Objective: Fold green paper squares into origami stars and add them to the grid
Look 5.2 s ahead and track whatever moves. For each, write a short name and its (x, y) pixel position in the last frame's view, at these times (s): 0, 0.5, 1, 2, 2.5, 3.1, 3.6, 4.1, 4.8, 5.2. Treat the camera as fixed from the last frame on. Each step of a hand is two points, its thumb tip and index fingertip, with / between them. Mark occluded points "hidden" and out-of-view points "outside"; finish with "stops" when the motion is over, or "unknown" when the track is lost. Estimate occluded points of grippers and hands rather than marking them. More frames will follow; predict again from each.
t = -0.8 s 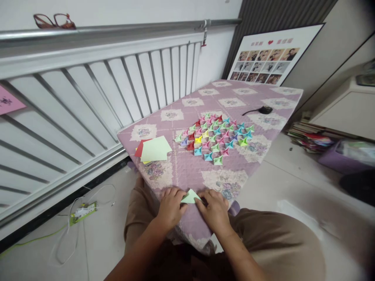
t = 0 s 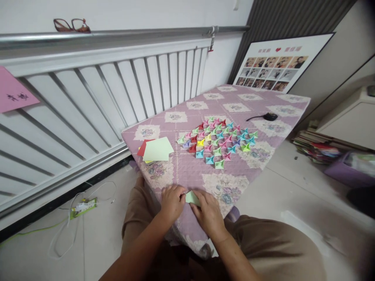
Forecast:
light green folded origami paper: (191, 197) (188, 197) (184, 195) (188, 200) (190, 198) (194, 200) (190, 201) (185, 206) stops
left hand: (183, 195)/(186, 193) (183, 195)/(186, 194) (184, 197)/(186, 194) (180, 202)/(182, 202) (183, 208)/(186, 199) (184, 199)/(187, 200) (181, 200)/(185, 196) (179, 202)/(187, 195) (178, 203)/(186, 199) (179, 202)/(185, 205)
right hand: (193, 203)/(192, 192) (190, 201)/(189, 196) (191, 197)/(190, 198) (187, 201)/(187, 201) (188, 202)/(188, 199) (188, 200)/(188, 192) (188, 202)/(186, 195) (190, 204)/(185, 199) (189, 213)/(181, 204) (188, 213)/(182, 207)

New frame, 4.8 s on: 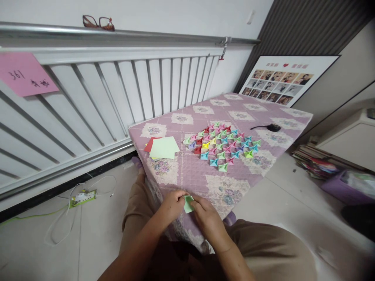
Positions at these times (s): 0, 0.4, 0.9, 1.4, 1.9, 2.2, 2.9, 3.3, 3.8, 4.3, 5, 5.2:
light green folded origami paper: (189, 204) (190, 202) (193, 201) (195, 205) (197, 205) (196, 205) (198, 206) (197, 207) (198, 200) (196, 195) stops
left hand: (183, 199)/(191, 196) (185, 197)/(190, 201) (191, 201)/(191, 203) (193, 206)/(192, 208) (196, 210)/(199, 209) (194, 209)/(197, 209) (196, 214)/(200, 208) (195, 214)/(199, 211) (194, 208)/(194, 210) (191, 206)/(197, 201) (194, 211)/(200, 205) (194, 214)/(201, 207)
right hand: (194, 208)/(186, 200) (194, 209)/(188, 203) (197, 202)/(195, 207) (198, 200)/(195, 200) (201, 197)/(200, 198) (202, 199)/(204, 200) (204, 200)/(204, 204) (202, 198)/(202, 196) (202, 190)/(204, 197) (198, 186)/(198, 191) (199, 188)/(199, 189) (200, 187)/(200, 188)

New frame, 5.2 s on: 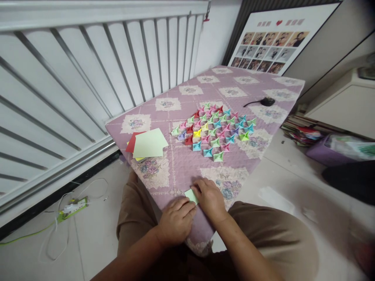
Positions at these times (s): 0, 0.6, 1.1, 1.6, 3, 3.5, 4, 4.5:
left hand: (191, 219)/(198, 209) (190, 218)/(199, 209) (191, 218)/(198, 211) (190, 219)/(198, 211) (189, 219)/(198, 213) (189, 214)/(197, 207) (187, 195)/(191, 190) (187, 196)/(191, 192)
right hand: (194, 186)/(195, 186) (181, 182)/(181, 170) (180, 182)/(181, 169) (185, 179)/(186, 168) (194, 176)/(192, 167) (200, 195)/(200, 198) (200, 196)/(197, 191) (200, 197)/(198, 194)

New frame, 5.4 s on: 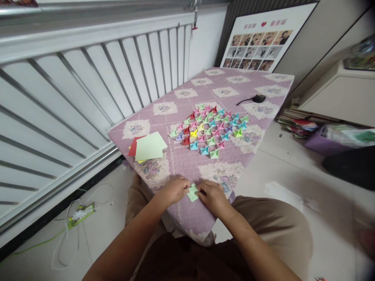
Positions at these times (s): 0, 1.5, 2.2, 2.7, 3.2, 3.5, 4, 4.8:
left hand: (188, 190)/(188, 191) (186, 194)/(187, 196) (187, 205)/(193, 196) (188, 207)/(191, 197) (184, 205)/(190, 196) (188, 197)/(187, 196) (189, 193)/(188, 189) (187, 192)/(188, 193)
right hand: (198, 192)/(198, 193) (198, 197)/(195, 197) (201, 200)/(194, 194) (200, 210)/(194, 198) (198, 197)/(196, 197) (197, 194)/(199, 188) stops

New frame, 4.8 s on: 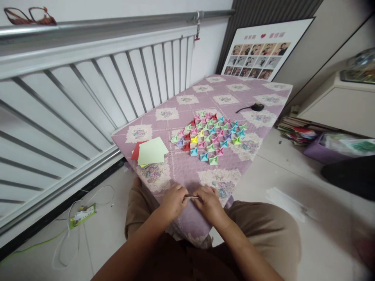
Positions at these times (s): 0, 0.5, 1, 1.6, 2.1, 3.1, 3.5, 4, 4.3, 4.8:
left hand: (186, 197)/(187, 198) (188, 202)/(187, 204) (186, 203)/(185, 206) (186, 201)/(184, 203) (186, 199)/(183, 200) (186, 199)/(183, 199) (189, 202)/(192, 201) stops
right hand: (196, 196)/(193, 198) (198, 201)/(195, 203) (198, 202)/(198, 204) (196, 198)/(198, 202) (196, 197)/(199, 202) (195, 197)/(200, 201) (196, 196)/(199, 200) (200, 205)/(196, 200) (200, 208)/(197, 201) (192, 211)/(190, 201)

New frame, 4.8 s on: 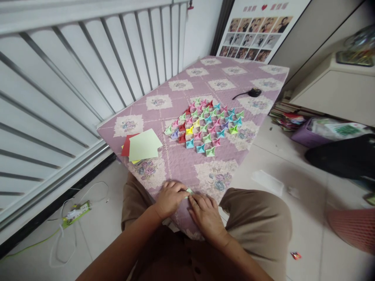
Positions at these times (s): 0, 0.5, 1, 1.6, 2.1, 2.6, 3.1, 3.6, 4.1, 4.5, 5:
light green folded origami paper: (189, 192) (189, 193) (188, 193) (189, 194) (188, 194) (187, 196) (186, 195) (184, 198) (180, 197) stops
left hand: (185, 197)/(190, 195) (185, 197)/(188, 193) (184, 195)/(184, 191) (181, 195)/(183, 192) (181, 197)/(184, 193) (182, 198)/(185, 195) (181, 197)/(184, 196) (183, 200)/(184, 193) stops
right hand: (190, 207)/(188, 197) (185, 211)/(186, 197) (191, 208)/(190, 197) (197, 203)/(195, 196) (193, 194)/(191, 190) (193, 195)/(191, 195) (189, 196)/(191, 196) (186, 192)/(189, 194) (180, 201)/(183, 201) stops

